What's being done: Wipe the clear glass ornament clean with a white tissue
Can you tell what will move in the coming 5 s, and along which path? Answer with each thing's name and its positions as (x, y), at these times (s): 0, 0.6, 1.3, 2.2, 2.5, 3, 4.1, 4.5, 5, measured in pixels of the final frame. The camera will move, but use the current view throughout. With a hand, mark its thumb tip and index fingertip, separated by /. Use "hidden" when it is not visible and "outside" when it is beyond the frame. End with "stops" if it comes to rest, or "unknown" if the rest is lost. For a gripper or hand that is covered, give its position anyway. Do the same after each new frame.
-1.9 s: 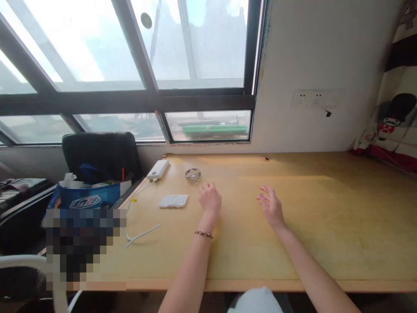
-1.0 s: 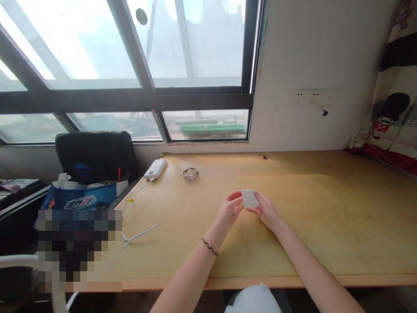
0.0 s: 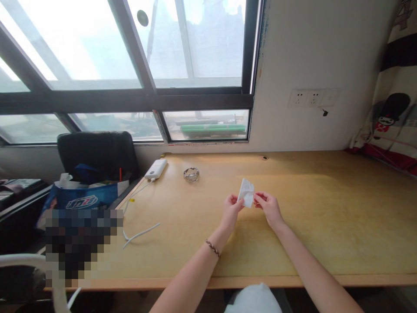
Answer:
white tissue: (246, 193) (248, 192) (255, 194) (265, 199) (262, 195) (255, 196) (256, 203) (254, 211) (255, 208)
clear glass ornament: (191, 174) (191, 174) (191, 174) (192, 175) (199, 172) (245, 190) (248, 197) (249, 199) (248, 202)
left hand: (244, 199)/(241, 201) (244, 200)/(241, 201) (250, 205)/(248, 207) (192, 171)/(192, 174) (196, 176)/(197, 177) (249, 197)/(244, 197) unknown
right hand: (256, 195)/(254, 195) (258, 194)/(257, 194) (256, 195)/(255, 198) (265, 191)/(264, 188) (265, 190)/(264, 188) (266, 188)/(248, 187) (254, 198)/(254, 201) (251, 201)/(250, 206) (254, 199)/(255, 204)

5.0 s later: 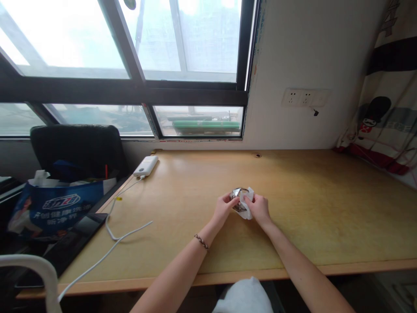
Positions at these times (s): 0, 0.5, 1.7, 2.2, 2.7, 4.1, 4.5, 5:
left hand: (240, 199)/(241, 196) (241, 200)/(243, 193) (238, 198)/(235, 188) (244, 204)/(241, 189) (243, 202)/(243, 193) (242, 200)/(240, 188) (226, 190)/(236, 191) (239, 200)/(244, 194)

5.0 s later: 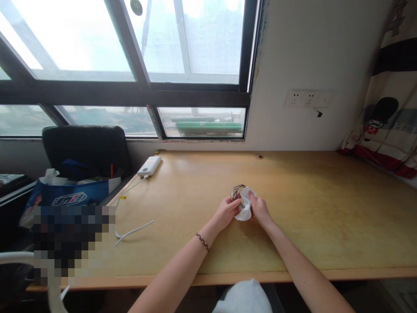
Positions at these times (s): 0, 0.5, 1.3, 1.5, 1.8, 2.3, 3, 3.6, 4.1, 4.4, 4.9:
white tissue: (245, 207) (247, 211) (246, 210) (248, 205) (244, 209) (246, 207) (248, 209) (248, 208) (249, 209) (250, 205) (252, 200)
clear glass ornament: (239, 196) (235, 193) (241, 200) (243, 194) (241, 197) (241, 197) (240, 200) (239, 194) (243, 208) (242, 204) (247, 199)
left hand: (241, 201)/(246, 195) (229, 191)/(240, 195) (234, 195)/(242, 201) (244, 202)/(244, 194) (238, 198)/(242, 194) (235, 195)/(243, 195) (236, 195)/(241, 195) (236, 195)/(240, 191) (242, 201)/(245, 205) (244, 204)/(245, 198) (246, 206)/(241, 191)
right hand: (251, 193)/(248, 210) (245, 195)/(239, 204) (245, 200)/(242, 201) (248, 196)/(243, 198) (247, 196)/(244, 201) (247, 195)/(245, 201) (247, 197)/(247, 203) (246, 195)/(242, 200) (245, 199)/(247, 195) (247, 197)/(249, 202) (257, 200)/(253, 190)

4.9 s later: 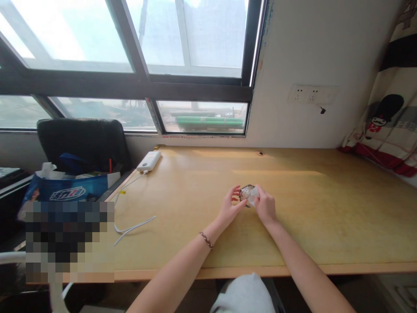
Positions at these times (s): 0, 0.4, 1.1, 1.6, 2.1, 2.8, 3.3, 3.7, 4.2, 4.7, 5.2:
white tissue: (253, 197) (254, 193) (253, 192) (253, 193) (247, 198) (258, 195) (251, 197) (248, 195) (246, 191) (257, 193) (240, 197)
clear glass ornament: (248, 196) (248, 197) (246, 198) (246, 195) (240, 190) (248, 192) (242, 187) (239, 186) (241, 193) (251, 196) (234, 186)
left hand: (247, 203)/(242, 188) (248, 204)/(244, 200) (247, 200)/(242, 197) (249, 203)/(243, 192) (243, 199)/(238, 192) (238, 191)/(247, 199) (233, 187)/(238, 187) (241, 194)/(243, 191) (248, 203)/(250, 202) (251, 206)/(254, 201) (232, 190)/(232, 186)
right hand: (258, 196)/(254, 187) (255, 192)/(253, 188) (255, 192)/(253, 191) (255, 194)/(252, 192) (244, 194)/(241, 199) (259, 193)/(256, 183) (253, 191)/(243, 186) (257, 186)/(243, 184) (249, 194)/(245, 182) (258, 186)/(250, 183) (242, 197)/(239, 184)

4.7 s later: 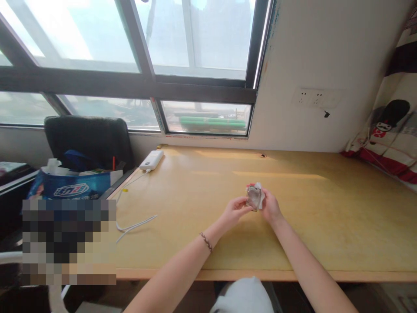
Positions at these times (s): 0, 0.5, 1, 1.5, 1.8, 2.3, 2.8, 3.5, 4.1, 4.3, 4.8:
white tissue: (259, 196) (242, 199) (243, 203) (255, 198) (252, 196) (239, 202) (245, 197) (253, 202) (242, 196) (240, 194) (252, 198)
clear glass ornament: (253, 198) (236, 188) (239, 200) (240, 196) (238, 194) (235, 194) (235, 198) (242, 201) (242, 205) (242, 205) (246, 201)
left hand: (253, 208)/(256, 203) (234, 191)/(234, 188) (238, 194)/(242, 194) (230, 192)/(233, 191) (228, 192)/(231, 192) (228, 195)/(230, 192) (230, 194)/(231, 195) (234, 194)/(235, 196) (241, 196)/(244, 197) (243, 199)/(246, 197) (236, 194)/(237, 196)
right hand: (260, 188)/(252, 186) (244, 199)/(241, 186) (245, 198)/(240, 187) (255, 190)/(252, 187) (254, 193)/(251, 189) (239, 205)/(234, 201) (247, 196)/(243, 194) (251, 193)/(248, 190) (247, 197)/(243, 195) (248, 196)/(243, 193) (254, 190)/(248, 190)

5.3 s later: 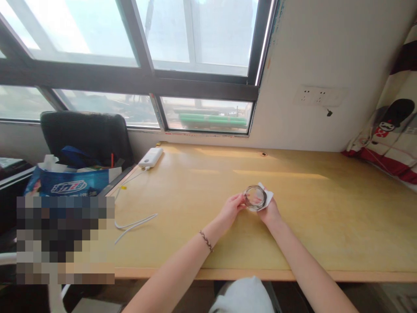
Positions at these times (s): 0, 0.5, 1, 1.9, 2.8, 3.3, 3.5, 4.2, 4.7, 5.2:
white tissue: (265, 198) (259, 195) (261, 196) (258, 192) (254, 193) (254, 192) (252, 194) (236, 205) (262, 187) (241, 199)
clear glass ornament: (255, 197) (252, 200) (250, 198) (247, 197) (244, 195) (245, 196) (242, 195) (237, 193) (239, 198) (242, 201)
left hand: (244, 194)/(250, 196) (248, 199)/(252, 199) (249, 198)/(255, 204) (246, 197)/(245, 193) (244, 194)/(250, 201) (253, 206)/(243, 185) (249, 201)/(240, 184) (229, 187)/(241, 189) (231, 187)/(248, 194) (234, 190)/(246, 201)
right hand: (264, 187)/(260, 195) (262, 186)/(256, 190) (263, 187)/(255, 190) (257, 188)/(251, 189) (256, 190)/(249, 189) (257, 188)/(248, 187) (252, 192)/(248, 186) (242, 207)/(235, 205) (267, 191)/(264, 193) (244, 205)/(239, 211)

